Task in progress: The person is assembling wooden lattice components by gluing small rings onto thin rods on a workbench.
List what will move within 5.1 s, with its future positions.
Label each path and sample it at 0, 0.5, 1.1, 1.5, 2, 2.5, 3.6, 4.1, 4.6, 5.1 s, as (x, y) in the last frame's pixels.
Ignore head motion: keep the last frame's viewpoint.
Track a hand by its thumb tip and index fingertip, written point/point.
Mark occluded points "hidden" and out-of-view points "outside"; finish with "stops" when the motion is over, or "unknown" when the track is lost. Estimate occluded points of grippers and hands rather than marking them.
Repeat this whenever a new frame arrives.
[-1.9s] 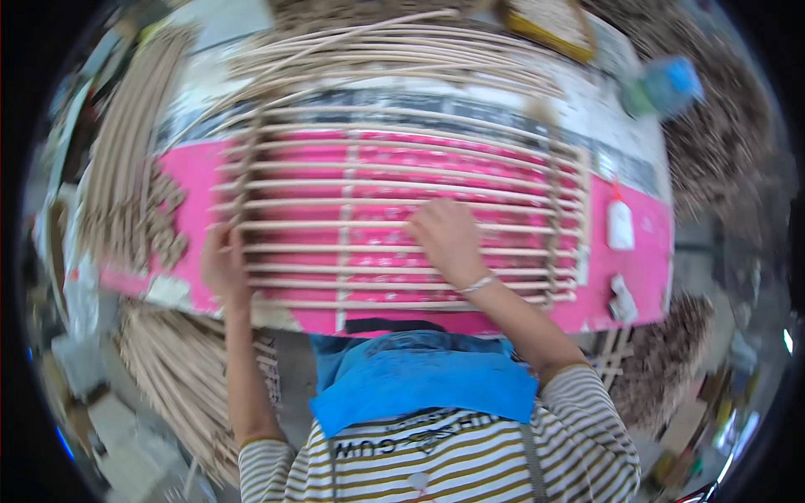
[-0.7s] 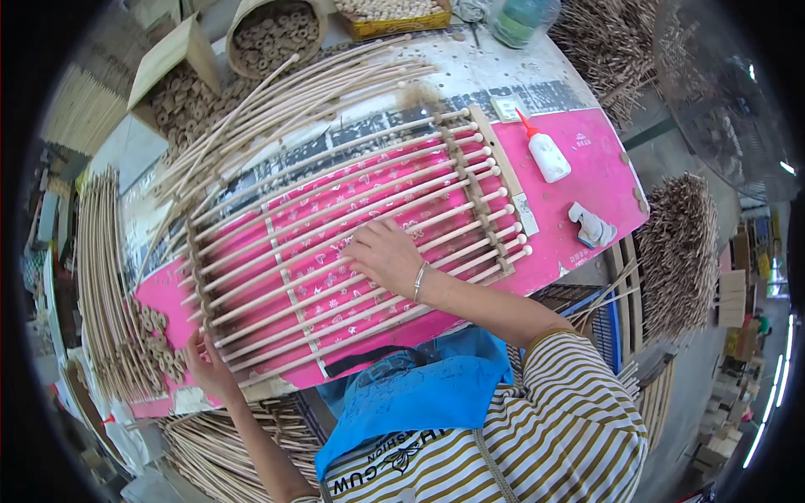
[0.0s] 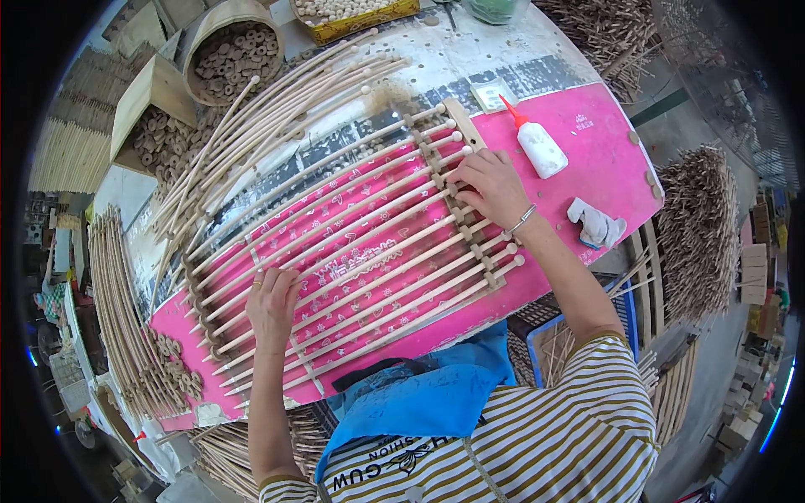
left hand: (297, 284)/(292, 272) (293, 289)/(289, 283) (291, 289)/(288, 281) (295, 287)/(293, 279) (285, 277)/(283, 264) (297, 297)/(292, 283) (312, 304)/(310, 293) (318, 304)/(318, 290) (323, 298)/(323, 283) (311, 300)/(311, 287)
right hand: (462, 195)/(457, 183) (457, 203)/(453, 189) (460, 205)/(453, 188) (453, 208)/(450, 195) (495, 153)/(492, 148) (486, 180)/(486, 175) (471, 218)/(467, 207) (478, 214)/(470, 198) (484, 208)/(477, 193) (526, 174)/(522, 164)

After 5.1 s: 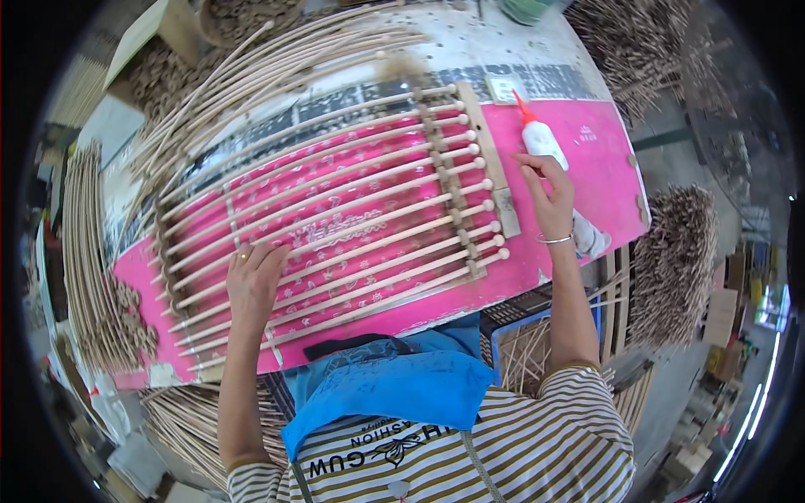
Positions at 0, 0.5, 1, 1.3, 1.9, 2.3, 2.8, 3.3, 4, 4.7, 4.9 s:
thin wooden rod with ball tip: (330, 264) (330, 264) (330, 264) (330, 264) (330, 264) (330, 264) (330, 264) (330, 264) (303, 247) (296, 256) (289, 260)
small brown ring: hidden hidden hidden hidden hidden hidden (142, 351) (149, 339) (154, 330) (155, 337) (163, 338)
left hand: (281, 263)/(282, 249) (258, 287)/(254, 273) (275, 286)/(273, 276) (272, 287)/(271, 277) (277, 287)/(276, 277) (275, 284)/(276, 271) (288, 319)/(285, 305) (163, 334)/(148, 324) (164, 324)/(152, 318) (156, 335)/(162, 322) (162, 332)/(173, 322)
right hand: (524, 169)/(521, 158) (429, 229)/(423, 217) (462, 218)/(458, 198) (463, 218)/(460, 205) (469, 216)/(466, 204) (525, 186)/(522, 176) (411, 231)/(403, 222) (353, 252)/(346, 244) (354, 247)/(346, 241) (352, 248)/(346, 242) (349, 252)/(342, 245)

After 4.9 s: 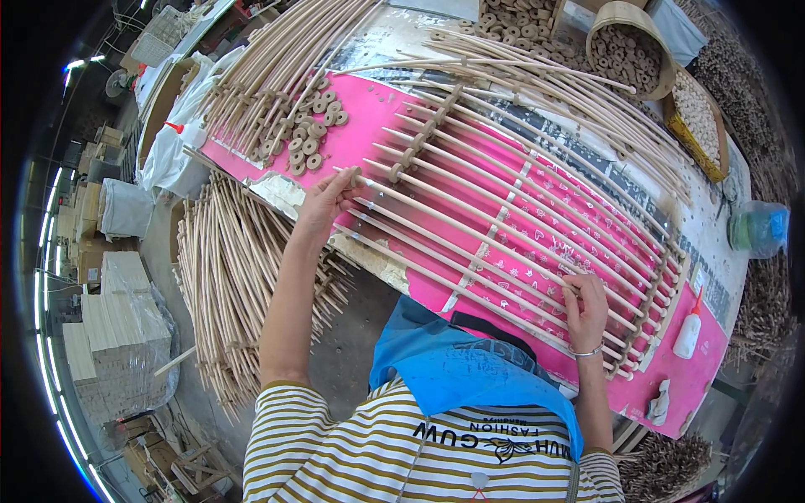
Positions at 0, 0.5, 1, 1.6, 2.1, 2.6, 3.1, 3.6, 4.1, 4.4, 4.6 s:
thin wooden rod with ball tip: (484, 239) (484, 241) (483, 241) (492, 263) (498, 255) (501, 248) stops
small brown ring: (353, 176) (370, 187) (384, 186) (377, 186) (394, 185) (386, 192) stops
small brown ring: hidden hidden hidden hidden hidden (310, 163) (315, 162) (310, 150) (329, 185) (333, 186) (341, 194)
left hand: (343, 169)/(357, 173) (360, 176)/(369, 187) (373, 198)/(370, 172) (351, 199)/(359, 178) (367, 197)/(372, 172) (299, 182)/(297, 164) (317, 173)/(313, 154) (315, 164)/(310, 147) (318, 181)/(332, 179) (319, 180)/(336, 181) (332, 188)/(345, 192)
right hand: (568, 290)/(570, 281) (562, 290)/(567, 287) (562, 285)/(566, 284) (540, 283)/(547, 280) (554, 282)/(560, 277) (550, 306)/(554, 299) (551, 304)/(555, 299) (555, 306)/(558, 303) (560, 310)/(563, 307) (560, 309)/(562, 305) (552, 305)/(556, 299)

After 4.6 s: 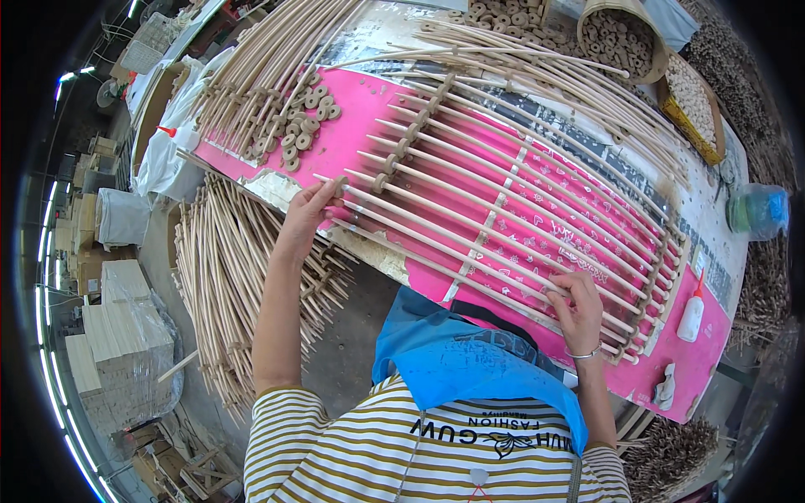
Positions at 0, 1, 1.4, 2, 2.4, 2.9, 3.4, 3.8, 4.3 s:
thin wooden rod with ball tip: (482, 251) (494, 261) (487, 252) (488, 250) (497, 254) (512, 266) (500, 257) (493, 253) (493, 253)
small brown ring: (338, 186) (349, 201) (363, 198) (367, 193) (378, 194) (360, 190) (371, 196) stops
left hand: (329, 181)/(342, 185) (311, 193)/(312, 188) (360, 208)/(365, 185) (363, 206)/(365, 184) (375, 203)/(382, 182) (353, 199)/(358, 178) (368, 207)/(373, 185) (369, 206)/(369, 186) (379, 184)/(372, 178)
right hand: (554, 291)/(559, 285) (537, 284)/(542, 279) (551, 288)/(555, 284) (552, 283)/(558, 283) (554, 286)/(559, 287) (535, 280)/(542, 277) (546, 284)/(552, 281) stops

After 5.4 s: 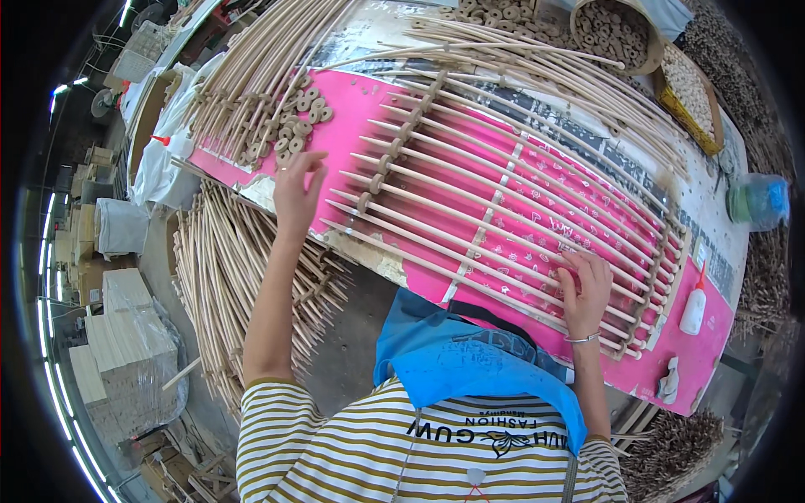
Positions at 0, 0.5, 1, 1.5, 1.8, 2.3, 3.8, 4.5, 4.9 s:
thin wooden rod with ball tip: (502, 233) (502, 233) (492, 190) (200, 288) (185, 316) (214, 300) hidden hidden hidden
thin wooden rod with ball tip: (494, 253) (494, 253) (464, 229) (193, 306) (188, 319) (221, 297) hidden hidden hidden
pair of wooden rods with rings: (514, 205) (514, 205) (514, 205) (514, 205) (514, 205) (514, 205) (458, 203) (199, 297) (218, 295)
small brown ring: (375, 185) (375, 185) (353, 184) hidden hidden hidden hidden hidden hidden
small brown ring: (364, 202) (364, 202) (343, 209) hidden hidden hidden hidden hidden hidden
left hand: (325, 168)/(324, 157) (450, 238)/(456, 226) (452, 246)/(453, 231) (201, 321)/(197, 317) (202, 345)/(197, 345) (232, 288)/(228, 292) (404, 229)/(409, 219) (211, 323)/(206, 324) (221, 298)/(221, 297)
right hand: (564, 271)/(570, 258) (573, 274)/(576, 265) (627, 278)/(626, 268) (606, 244)/(601, 234) (538, 252)/(533, 245) (511, 273)/(507, 268) (498, 312)/(495, 309) (467, 308)/(463, 305) (476, 299)/(471, 296)

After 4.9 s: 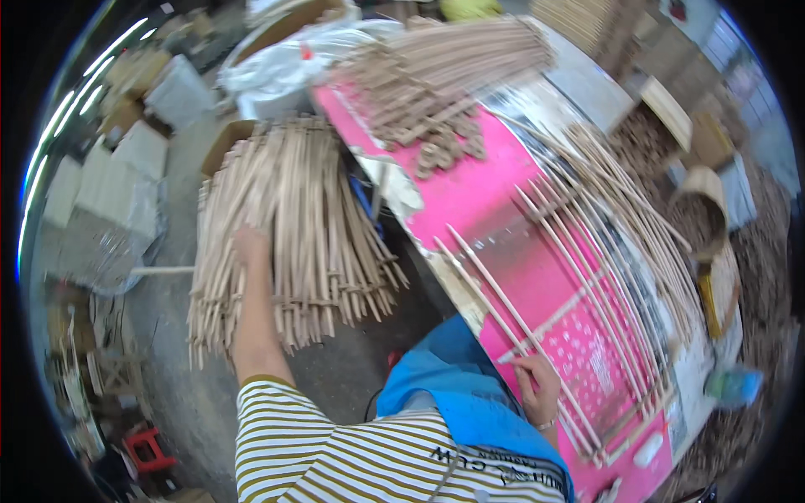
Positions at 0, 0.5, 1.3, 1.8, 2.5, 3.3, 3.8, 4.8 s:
thin wooden rod with ball tip: (528, 334) (527, 343) (537, 320) (541, 317) (553, 316) (560, 325) (564, 335) (573, 346)
small brown ring: hidden (440, 158) (464, 145) (471, 187) (503, 213) (501, 209) (537, 228) (567, 278)
left hand: (251, 233)/(249, 232) (334, 207)/(337, 199) (460, 151)/(456, 144) (462, 183)/(470, 185) (491, 209)/(494, 214) (487, 211)/(508, 196) (523, 261)/(554, 257) (531, 276)/(551, 278)
right hand: (519, 369)/(517, 365) (556, 379)/(563, 372) (576, 369)/(578, 363) (578, 364)/(581, 359) (585, 356)/(589, 354) (578, 337)/(583, 334) (576, 331)/(583, 330) (634, 413)/(630, 404)

